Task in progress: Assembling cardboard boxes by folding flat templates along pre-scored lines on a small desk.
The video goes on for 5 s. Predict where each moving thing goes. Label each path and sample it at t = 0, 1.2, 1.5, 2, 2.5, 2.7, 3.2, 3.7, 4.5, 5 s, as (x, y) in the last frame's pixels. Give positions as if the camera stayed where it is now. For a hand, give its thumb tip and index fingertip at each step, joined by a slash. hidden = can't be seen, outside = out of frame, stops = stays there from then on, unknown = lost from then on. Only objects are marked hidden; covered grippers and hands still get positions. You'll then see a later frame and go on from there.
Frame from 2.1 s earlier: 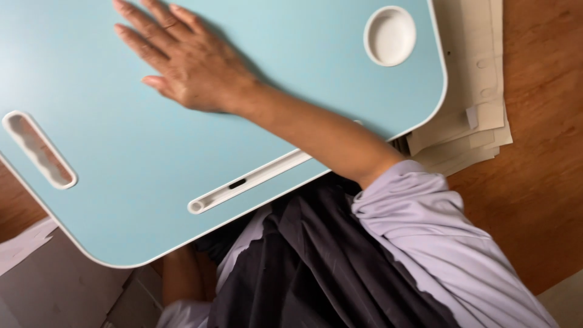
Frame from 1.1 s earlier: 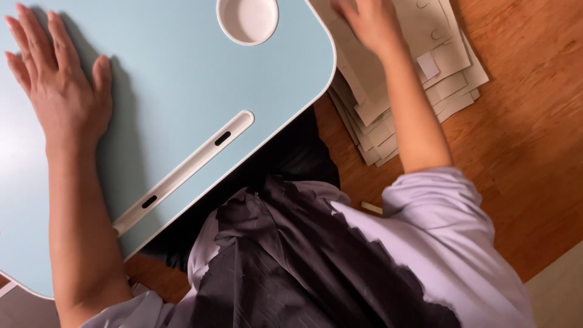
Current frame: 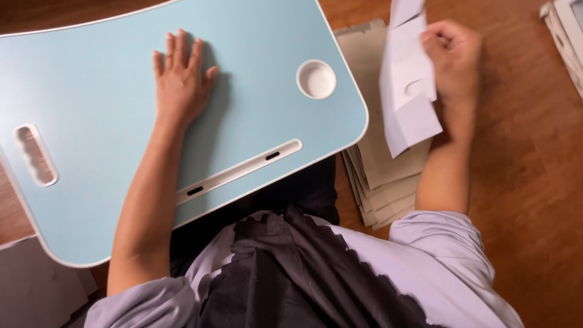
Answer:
white and beige cardboard box template: (410, 77) (173, 86) (168, 89) (174, 107) (178, 112) (180, 113) (179, 114) (179, 110) (183, 108) (196, 128)
left hand: (215, 69)/(198, 39) (219, 198)/(198, 156) (207, 199)/(189, 164) (185, 210)/(182, 196) (170, 214)/(173, 205) (163, 209)/(166, 202) (189, 197)/(202, 177) (235, 206)/(222, 169) (214, 218)/(190, 171) (185, 226)/(190, 200)
right hand: (421, 38)/(417, 43) (261, 141)/(242, 126) (288, 123)/(273, 116) (283, 178)/(276, 160) (280, 175)/(280, 172) (282, 161)/(278, 164) (270, 139)/(269, 127) (232, 210)/(214, 165) (268, 193)/(245, 146) (291, 181)/(267, 170)

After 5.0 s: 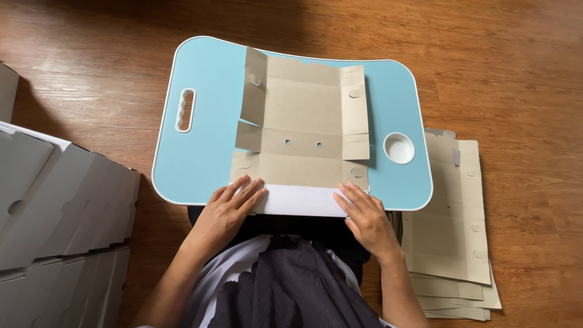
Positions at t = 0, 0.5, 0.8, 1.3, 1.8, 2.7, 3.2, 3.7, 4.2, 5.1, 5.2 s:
white and beige cardboard box template: (302, 139) (302, 141) (301, 137) (297, 133) (295, 133) (293, 133) (291, 132) (295, 141) stops
left hand: (247, 211)/(265, 192) (241, 183)/(246, 180) (234, 147)/(237, 155) (237, 142)/(229, 121) (304, 169)/(303, 144) (302, 168)/(301, 144) (301, 168)/(301, 143) (301, 170)/(301, 144) (267, 130)/(262, 124) (259, 116)/(269, 101) (289, 126)/(297, 108)
right hand: (345, 218)/(333, 198) (365, 192)/(375, 169) (368, 141)/(382, 120) (348, 129)/(358, 111) (337, 136)/(348, 111) (306, 104)/(312, 84) (304, 98)/(305, 74) (321, 112)/(314, 109) (320, 111)/(315, 112) (303, 123)/(305, 112) (305, 122)/(305, 110)

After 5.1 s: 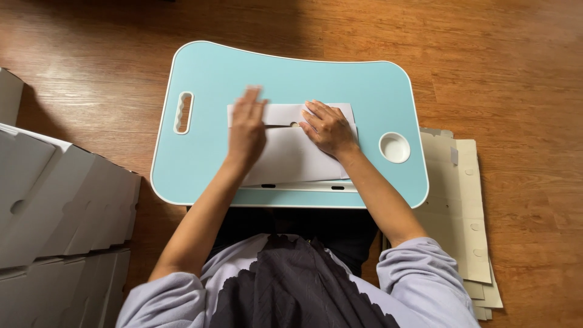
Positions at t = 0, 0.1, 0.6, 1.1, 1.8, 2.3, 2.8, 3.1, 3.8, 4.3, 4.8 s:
white and beige cardboard box template: (291, 143) (292, 141) (298, 133) (296, 133) (298, 132) (298, 132) (297, 132) (296, 131) (293, 133) (291, 132) (293, 136)
left hand: (257, 117)/(266, 103) (287, 127)/(294, 109) (285, 111)/(278, 91) (278, 111)/(275, 90) (277, 109)/(275, 90) (266, 103)/(260, 85) (265, 102)/(259, 84) (283, 114)/(288, 97) (263, 110)/(259, 90) (261, 110)/(259, 90) (225, 129)/(204, 98)
right hand: (299, 124)/(302, 113) (302, 122)/(301, 111) (298, 116)/(299, 99) (303, 107)/(307, 88) (294, 107)/(300, 87) (289, 106)/(293, 88) (316, 100)/(327, 84) (327, 98)/(340, 84) (292, 112)/(297, 94) (327, 106)/(334, 88) (370, 131)/(379, 115)

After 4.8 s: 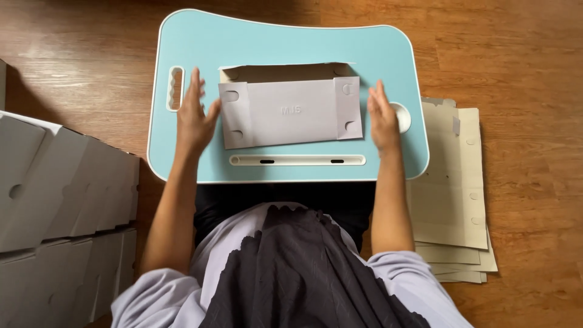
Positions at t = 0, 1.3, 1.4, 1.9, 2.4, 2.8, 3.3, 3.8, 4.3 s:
white and beige cardboard box template: (291, 108) (290, 105) (290, 104) (290, 108) (289, 112) (288, 108) (286, 95) stops
left hand: (219, 101)/(195, 68) (218, 180)/(242, 148) (222, 180)/(243, 145) (230, 171)/(235, 170) (243, 171)/(254, 163) (269, 190)/(271, 174) (283, 193)/(300, 170) stops
right hand: (370, 99)/(380, 82) (351, 170)/(353, 155) (354, 170)/(360, 150) (360, 169)/(358, 173) (330, 195)/(352, 158) (326, 182)/(313, 173) (312, 188)/(313, 165) (337, 141)/(348, 117) (307, 132)/(305, 119)

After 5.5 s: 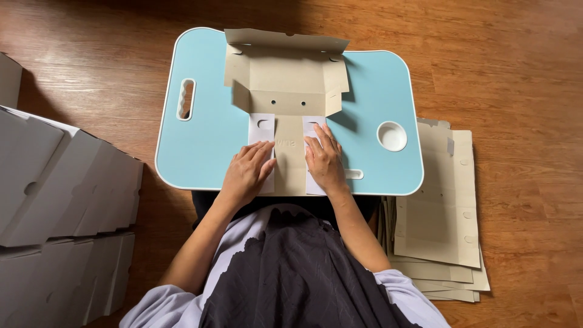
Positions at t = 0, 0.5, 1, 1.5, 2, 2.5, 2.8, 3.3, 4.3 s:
white and beige cardboard box template: (287, 109) (287, 119) (289, 119) (288, 119) (287, 121) (286, 125) (289, 132) stops
left hand: (275, 161)/(273, 143) (260, 156)/(263, 147) (260, 155)/(253, 135) (262, 154)/(256, 128) (273, 141)/(275, 111) (281, 147)/(273, 121) (284, 152)/(276, 126) (279, 143)/(274, 118) (259, 92)/(268, 88)
right hand: (308, 147)/(306, 139) (311, 156)/(306, 151) (306, 160)/(336, 110) (304, 152)/(303, 125) (304, 153)/(302, 128) (305, 131)/(304, 113) (295, 86)/(295, 63) (289, 83)/(293, 65) (290, 82)/(292, 66)

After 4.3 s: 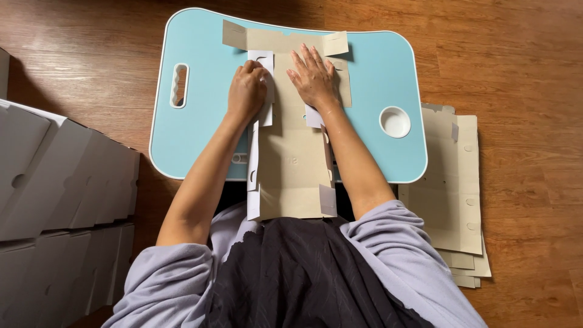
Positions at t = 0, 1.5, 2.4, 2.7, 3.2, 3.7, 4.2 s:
white and beige cardboard box template: (290, 122) (289, 123) (288, 127) (284, 125) (283, 121) (289, 120) (289, 109)
left hand: (256, 82)/(265, 77) (254, 88)/(261, 78) (303, 34)/(308, 24) (219, 15)/(219, 20) (231, 30)/(219, 14) (287, 68)/(266, 41) unknown
right hand: (289, 71)/(291, 53) (319, 79)/(316, 74) (303, 78)/(300, 62) (302, 75)/(298, 66) (301, 76)/(311, 42) (297, 68)/(312, 47) (332, 40)/(340, 23)

